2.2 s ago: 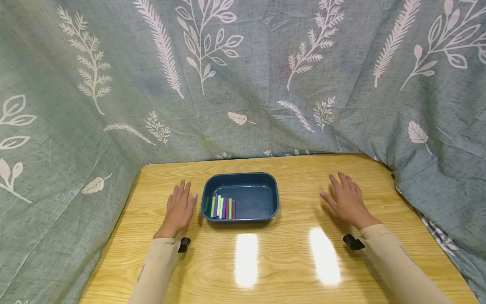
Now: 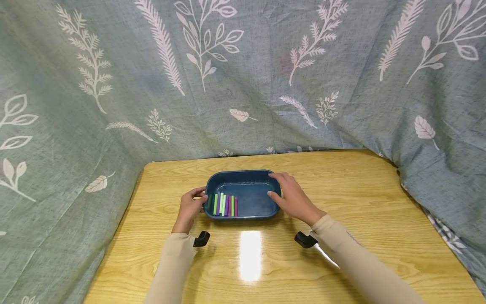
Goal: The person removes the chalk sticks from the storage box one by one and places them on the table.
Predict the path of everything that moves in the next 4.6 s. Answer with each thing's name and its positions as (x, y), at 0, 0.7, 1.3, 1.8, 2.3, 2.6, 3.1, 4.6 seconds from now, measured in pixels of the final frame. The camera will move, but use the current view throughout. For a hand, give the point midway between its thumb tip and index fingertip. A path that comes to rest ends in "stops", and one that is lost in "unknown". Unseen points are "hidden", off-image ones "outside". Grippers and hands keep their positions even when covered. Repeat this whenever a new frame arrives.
purple chalk stick: (236, 207) (236, 207) (236, 207) (236, 207) (236, 207) (237, 207) (238, 206) (272, 184)
right hand: (262, 184) (246, 186) (236, 191) (232, 198) (231, 202) (230, 204) (231, 202) (268, 173)

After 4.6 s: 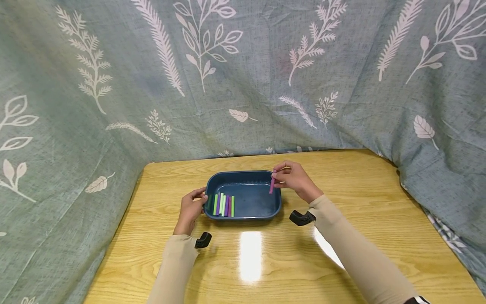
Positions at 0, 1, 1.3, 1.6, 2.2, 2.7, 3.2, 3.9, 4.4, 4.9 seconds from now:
purple chalk stick: (272, 184) (305, 193) (313, 197) (316, 201) stops
right hand: (267, 174) (301, 183) (309, 187) (312, 191) (311, 192) (310, 192) (311, 193) (300, 184) (287, 178) (269, 178)

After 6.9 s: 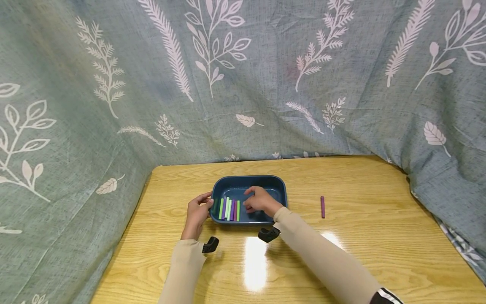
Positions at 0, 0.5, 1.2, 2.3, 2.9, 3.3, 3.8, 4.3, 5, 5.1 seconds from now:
light green chalk stick: (238, 210) (238, 210) (238, 211) (249, 203) (267, 193) (281, 188) (296, 188) (313, 192) (328, 199) (329, 200)
right hand: (238, 200) (234, 205) (232, 210) (242, 196) (262, 186) (277, 181) (292, 180) (309, 184) (325, 191) (326, 192)

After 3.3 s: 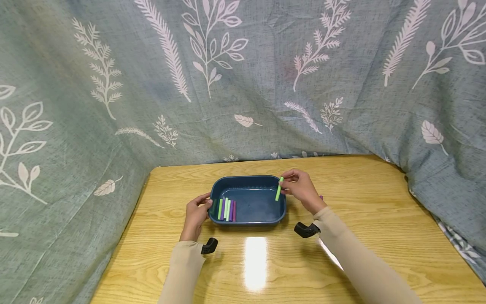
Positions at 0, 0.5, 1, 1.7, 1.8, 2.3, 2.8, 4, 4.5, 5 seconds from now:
light green chalk stick: (279, 188) (295, 188) (311, 191) (326, 198) (327, 199) (329, 204) (328, 204) (323, 204) stops
right hand: (275, 181) (291, 180) (308, 184) (323, 191) (325, 192) (325, 196) (324, 198) (322, 192) (315, 187) (305, 186)

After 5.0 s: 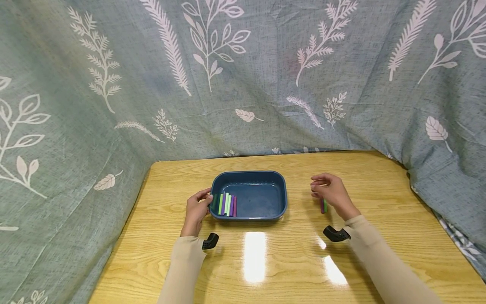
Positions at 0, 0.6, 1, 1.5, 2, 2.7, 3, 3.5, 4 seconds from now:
right hand: (307, 182) (295, 179) (287, 177) (278, 176) (268, 177) (253, 179) (246, 182) (237, 186) (232, 192)

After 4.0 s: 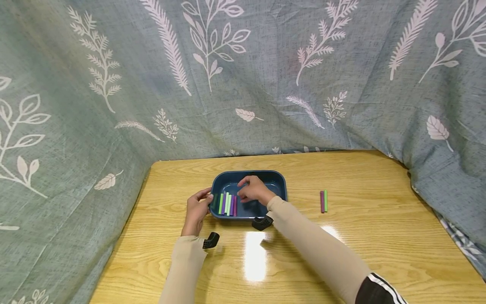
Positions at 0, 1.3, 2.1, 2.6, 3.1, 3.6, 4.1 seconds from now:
purple chalk stick: (235, 205) (235, 205) (235, 205) (235, 205) (244, 199) (257, 193) (277, 186)
right hand: (232, 191) (228, 202) (229, 202) (230, 197) (236, 189) (251, 183) (273, 176)

